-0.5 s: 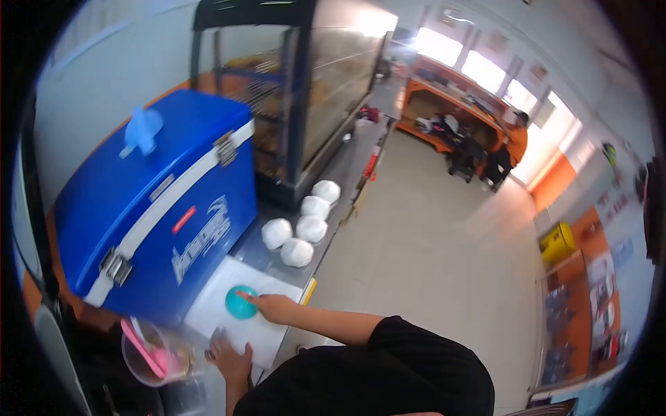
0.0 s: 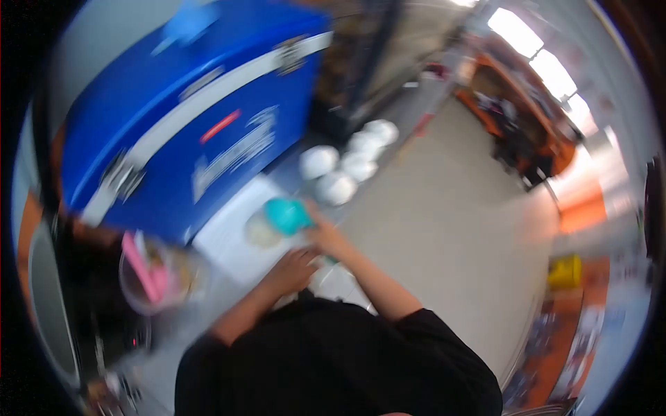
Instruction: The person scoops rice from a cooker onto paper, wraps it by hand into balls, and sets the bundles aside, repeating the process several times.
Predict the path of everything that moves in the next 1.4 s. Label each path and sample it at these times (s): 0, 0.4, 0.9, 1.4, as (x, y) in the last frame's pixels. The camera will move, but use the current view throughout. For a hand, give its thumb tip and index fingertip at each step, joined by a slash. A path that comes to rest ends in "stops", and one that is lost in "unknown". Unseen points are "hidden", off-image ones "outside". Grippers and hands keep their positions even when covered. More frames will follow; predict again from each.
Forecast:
teal plastic rice scoop: (285, 215) (270, 219) (257, 236) (252, 241)
left hand: (310, 275)/(318, 267) (322, 269)/(323, 247) (323, 278)/(325, 248) (331, 279)/(331, 250)
right hand: (306, 232)/(306, 201) (290, 226)/(282, 198) (278, 234)/(258, 214) (275, 244)/(257, 222)

